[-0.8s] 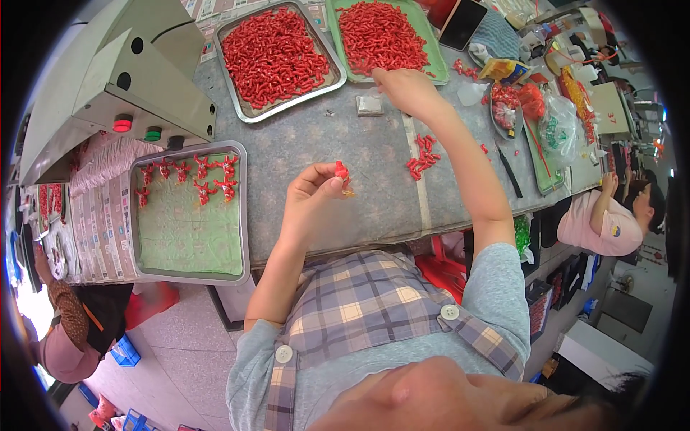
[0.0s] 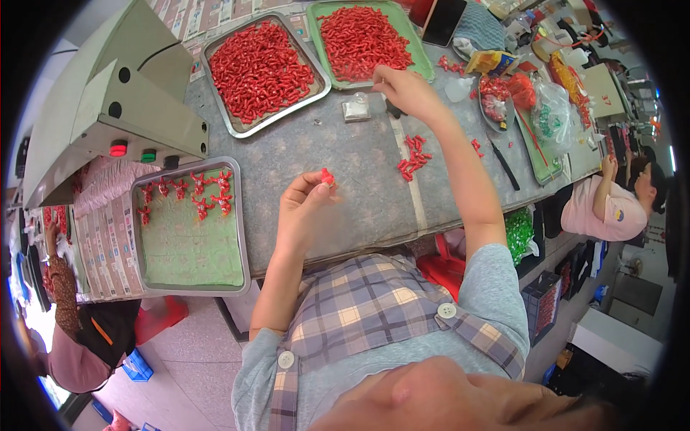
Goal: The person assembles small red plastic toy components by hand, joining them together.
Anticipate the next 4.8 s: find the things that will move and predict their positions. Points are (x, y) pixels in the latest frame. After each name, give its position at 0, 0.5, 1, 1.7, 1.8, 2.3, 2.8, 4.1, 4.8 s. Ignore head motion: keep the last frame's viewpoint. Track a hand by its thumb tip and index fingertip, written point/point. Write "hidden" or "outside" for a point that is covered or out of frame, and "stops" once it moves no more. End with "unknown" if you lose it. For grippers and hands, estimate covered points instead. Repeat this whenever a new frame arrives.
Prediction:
red toy figure body with gold head: (329, 182) (331, 179) (353, 183) (358, 192) (359, 193) (363, 203) (365, 212) (369, 216) (371, 216)
small red plastic toy limb: hidden hidden (381, 165) (368, 187) (371, 189) (375, 200) (376, 212) (372, 198) (373, 203)
left hand: (325, 182)/(328, 177) (329, 181)/(330, 175) (348, 182)/(349, 175) (357, 195)/(357, 184) (358, 198)/(357, 185) (364, 211)/(359, 197) (364, 217)/(365, 204) (359, 201)/(365, 203) (367, 206)/(365, 208)
right hand: (379, 87)/(381, 83) (399, 111)/(402, 108) (389, 161)/(386, 160) (377, 189)/(377, 180) (378, 192)/(380, 183) (385, 203)/(385, 194) (393, 217)/(388, 211) (379, 198)/(381, 194) (386, 205)/(386, 199)

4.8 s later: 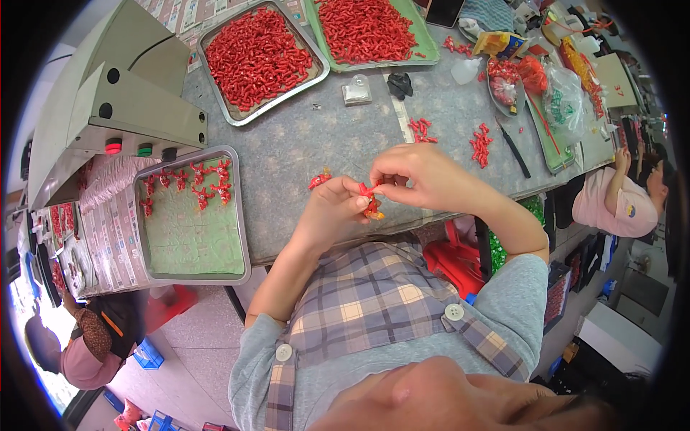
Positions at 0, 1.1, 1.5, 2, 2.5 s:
red toy figure body with gold head: (371, 204) (373, 208) (370, 203) (372, 201) (364, 184)
left hand: (366, 193)/(364, 194) (371, 200)/(369, 197) (363, 188)/(370, 192) (364, 187)/(370, 189) (365, 191)/(363, 177)

